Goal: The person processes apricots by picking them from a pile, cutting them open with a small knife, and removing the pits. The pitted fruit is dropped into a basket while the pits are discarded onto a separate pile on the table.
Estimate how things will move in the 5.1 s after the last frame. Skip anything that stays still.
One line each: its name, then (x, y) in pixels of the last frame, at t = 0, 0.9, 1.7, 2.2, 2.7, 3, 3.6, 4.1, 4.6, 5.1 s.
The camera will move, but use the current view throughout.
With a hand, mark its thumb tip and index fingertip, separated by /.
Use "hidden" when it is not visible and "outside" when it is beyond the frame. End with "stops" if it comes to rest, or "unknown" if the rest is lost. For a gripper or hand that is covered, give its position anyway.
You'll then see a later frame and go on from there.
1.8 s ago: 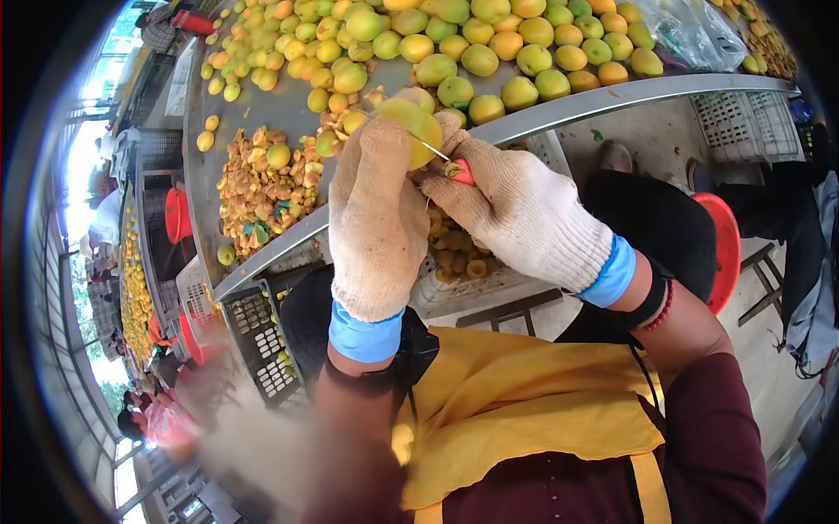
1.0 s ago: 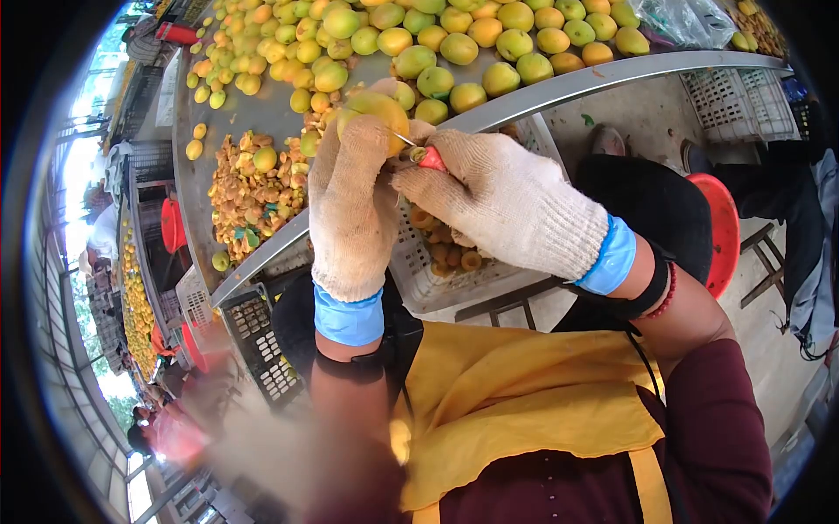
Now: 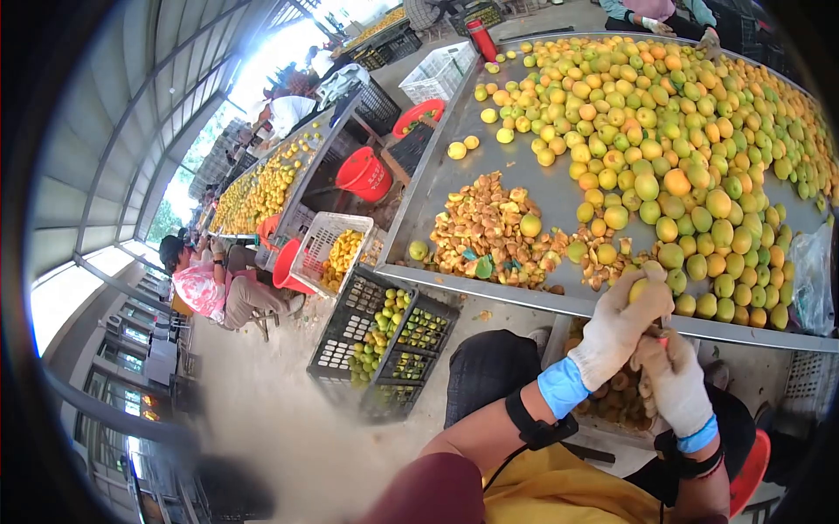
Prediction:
small red-handled knife: (661, 333) (650, 321) (654, 305) (692, 313) (687, 290) (698, 294) (736, 302) (745, 284) (685, 272) (691, 235)
yellow-green apricot: (644, 293) (644, 297) (652, 277) (623, 263) (654, 312) (632, 295) (669, 332) (667, 344) (663, 293) (643, 257)
left hand: (654, 286)/(664, 277) (636, 278)/(649, 280) (646, 254)/(662, 261) (624, 254)/(644, 253) (653, 312)/(660, 284) (632, 272)/(657, 277) (673, 292)/(684, 308) (664, 283)/(674, 286) (661, 248)/(673, 266) (647, 241)/(653, 233)
right hand: (647, 342)/(643, 354) (641, 330)/(651, 309) (647, 315)/(649, 306) (676, 316)/(666, 330) (674, 301)/(666, 314) (692, 301)/(675, 321) (774, 269)/(745, 253) (703, 281)/(693, 271) (732, 219)/(722, 236) (680, 239)/(680, 242)

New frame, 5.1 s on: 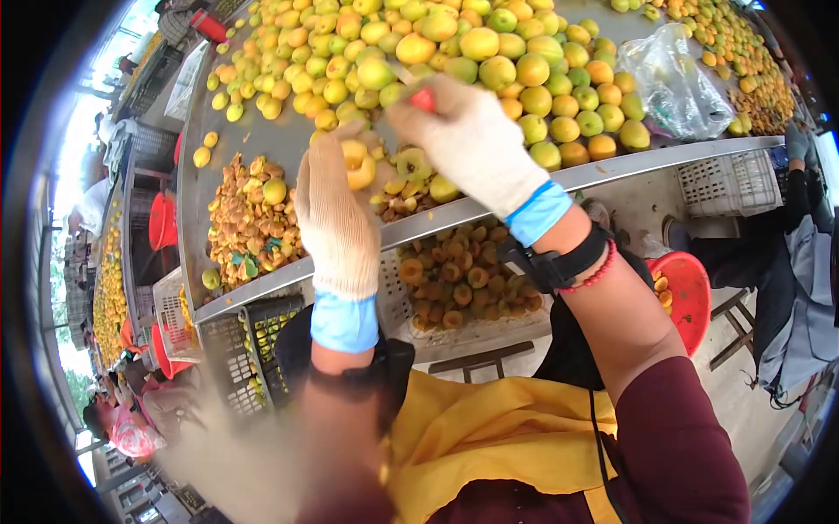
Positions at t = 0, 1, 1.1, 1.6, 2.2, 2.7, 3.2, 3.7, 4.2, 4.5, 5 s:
small red-handled knife: (419, 96) (669, 99) (657, 96) (467, 135) (421, 195) (428, 196) (424, 205) (408, 198) stops
small orange apricot: hidden (508, 107) (509, 93) (390, 156) (358, 168) (364, 169) (368, 164) (397, 157) (361, 160) stops
left hand: (343, 144)/(358, 127) (505, 121)/(516, 85) (515, 109)/(513, 68) (348, 145)/(408, 113) (338, 164)/(360, 117) (371, 190)/(372, 119) (364, 172)/(369, 115) (384, 141)/(408, 139) (312, 151)/(380, 130) (321, 143)/(366, 119) (316, 146)/(359, 138)
right hand: (395, 112)/(414, 113) (682, 50)/(642, 58) (661, 56)/(628, 74) (473, 151)/(456, 201) (405, 217)/(420, 233) (412, 221)/(411, 237) (388, 233)/(406, 234) (398, 236)/(404, 197) (389, 227)/(399, 177) (400, 222)/(428, 202) (390, 219)/(415, 217)

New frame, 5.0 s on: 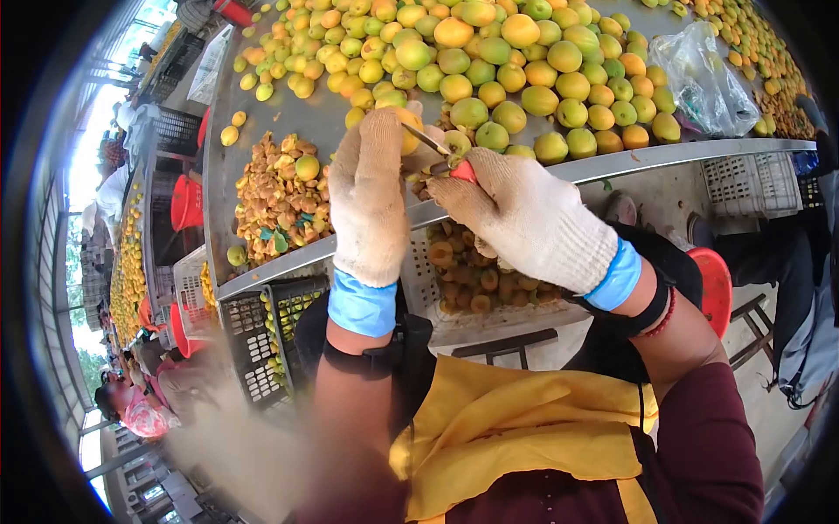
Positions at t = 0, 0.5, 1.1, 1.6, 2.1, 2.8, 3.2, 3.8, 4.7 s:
small red-handled knife: (456, 165) (451, 164) (458, 181) (455, 170) (521, 82) (514, 123) (510, 148) (501, 140) (496, 149)
small orange apricot: (405, 132) (412, 134) (408, 147) (432, 121) (423, 131) (475, 169) (494, 171) (487, 167) (488, 168)
left hand: (367, 114)/(406, 111) (374, 111)/(429, 111) (376, 126)/(425, 123) (387, 121)/(442, 109) (386, 127)/(429, 114) (445, 143)/(491, 149) (473, 147)/(497, 149) (457, 145)/(484, 145) (453, 148)/(476, 148)
right hand: (440, 189)/(460, 191) (443, 183)/(459, 171) (450, 198)/(477, 197) (434, 193)/(443, 212) (493, 97)/(490, 121) (610, 10)/(567, 48) (575, 2)/(534, 49) (494, 93)/(508, 88) outside/(502, 39)

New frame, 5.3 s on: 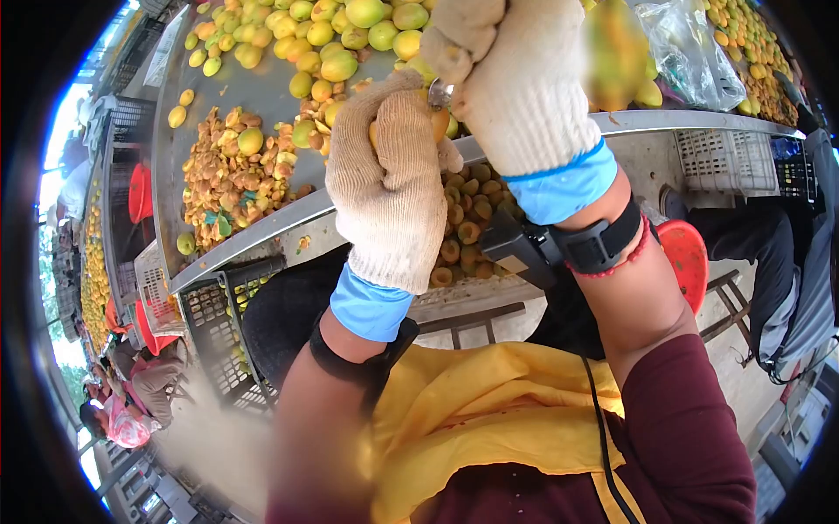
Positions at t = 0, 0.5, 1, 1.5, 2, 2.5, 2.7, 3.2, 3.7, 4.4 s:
small red-handled knife: (442, 92) (478, 10) (462, 0) outside outside (453, 49) (443, 72) (410, 155) outside outside
small orange apricot: (435, 124) (436, 129) (437, 133) (387, 115) (348, 119) (425, 127) (422, 134) (404, 177) (327, 99) (340, 136)
left hand: (408, 104)/(404, 85) (393, 95)/(414, 97) (397, 99)/(413, 86) (339, 84)/(394, 79) (318, 106)/(362, 90) (408, 123)/(425, 94) (416, 131)/(425, 101) (386, 126)/(438, 120) (311, 88)/(329, 77) (308, 124)/(313, 109)
right hand: outside outside outside (409, 31)/(411, 51) (440, 4)/(420, 48) outside outside outside/(420, 6) outside outside

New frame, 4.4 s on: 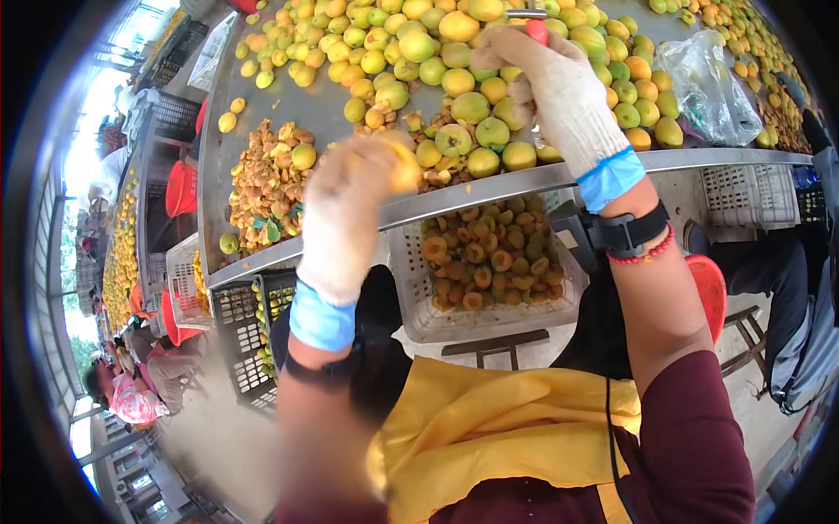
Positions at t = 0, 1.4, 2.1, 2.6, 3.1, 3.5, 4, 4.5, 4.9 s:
small red-handled knife: (536, 26) (453, 120) (430, 145) (384, 170) (416, 157) (394, 196) (390, 186) (392, 187) (401, 190)
green and orange apricot: hidden (397, 138) (360, 154) (366, 188) (323, 149) (330, 156) (323, 159) (322, 153) (342, 166)
left hand: (372, 152)/(376, 139) (336, 115)/(409, 96) (375, 140)/(372, 129) (376, 199)/(385, 158) (246, 141)/(356, 111) (241, 147)/(362, 111) (245, 150)/(347, 117) (324, 144)/(348, 109) (282, 145)/(371, 124)
right hand: (503, 39)/(492, 49) (440, 145)/(433, 179) (410, 169)/(422, 209) (396, 159)/(422, 252) (419, 173)/(419, 224) (376, 219)/(403, 249) (373, 214)/(397, 237) (366, 214)/(408, 257) (379, 219)/(400, 247)

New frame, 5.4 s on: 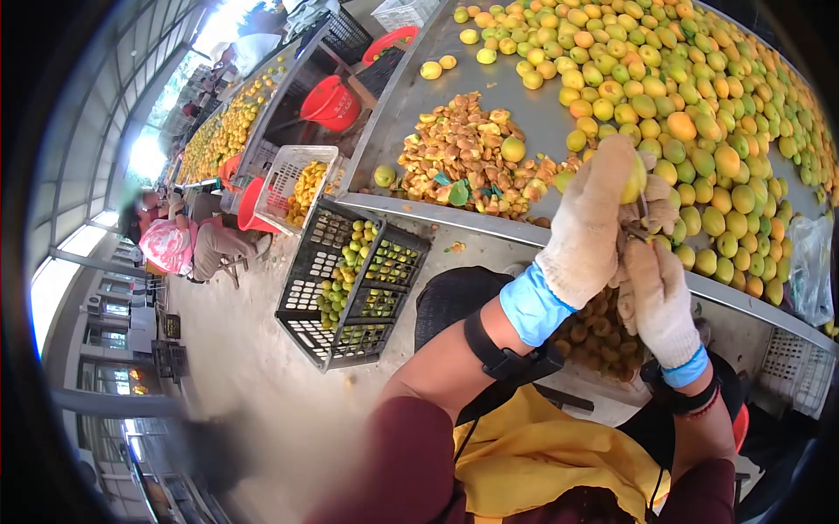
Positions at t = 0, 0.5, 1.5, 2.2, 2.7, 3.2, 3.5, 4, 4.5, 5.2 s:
small red-handled knife: (646, 232) (659, 228) (581, 199) (584, 213) (598, 233) (622, 246) (609, 249) (638, 230) (640, 231) (659, 240)
green and orange apricot: (629, 177) (634, 179) (556, 160) (506, 177) (533, 184) (595, 193) (599, 195) (629, 190) (631, 196) (642, 197)
left hand: (622, 143)/(649, 164) (648, 167)/(648, 159) (522, 127)/(576, 149) (482, 160)/(551, 157) (505, 161)/(565, 167) (533, 137)/(647, 179) (532, 134)/(660, 191) (619, 161)/(645, 176) (619, 155)/(650, 184) (626, 152)/(652, 176)
right hand: (637, 245)/(624, 257) (650, 237)/(633, 265) (590, 228)/(581, 265) (563, 224)/(571, 230) (559, 247)/(568, 230) (599, 246)/(628, 220) (593, 250)/(617, 239) (629, 232)/(648, 207) (635, 236)/(650, 203) (646, 248)/(650, 245)

